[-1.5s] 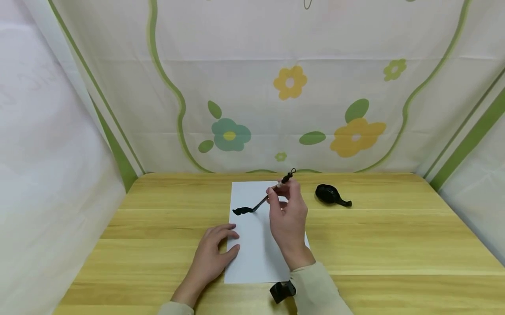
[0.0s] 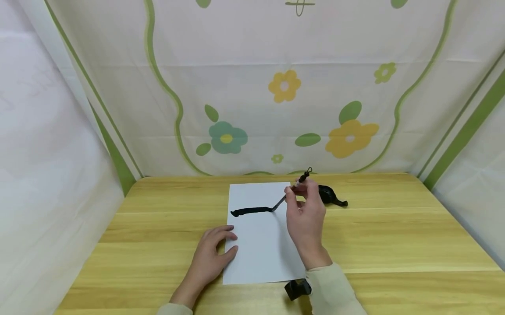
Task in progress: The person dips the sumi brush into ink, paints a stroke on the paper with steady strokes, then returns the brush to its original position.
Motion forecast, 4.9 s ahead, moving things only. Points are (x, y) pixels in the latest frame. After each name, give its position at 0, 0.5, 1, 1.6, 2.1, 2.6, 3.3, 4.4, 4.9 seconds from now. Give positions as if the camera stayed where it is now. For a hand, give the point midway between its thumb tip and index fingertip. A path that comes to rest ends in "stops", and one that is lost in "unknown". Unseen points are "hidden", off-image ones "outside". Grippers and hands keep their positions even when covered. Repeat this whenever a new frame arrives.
brown sumi brush with black tip and loop: (290, 192) (297, 191) (302, 190) (306, 190) (309, 190) (310, 190) (312, 189) (315, 188) (322, 186)
right hand: (292, 187) (299, 186) (305, 185) (309, 185) (312, 184) (313, 184) (314, 183) (319, 182) (327, 178)

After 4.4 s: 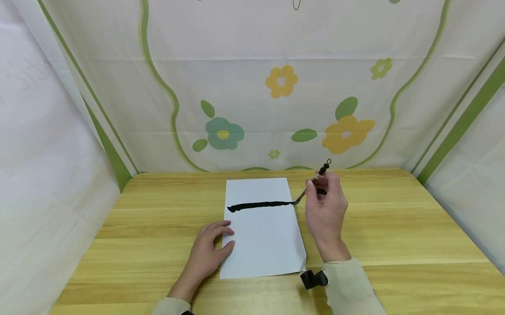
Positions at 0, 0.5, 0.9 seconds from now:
right hand: (315, 178) (324, 175) (326, 174)

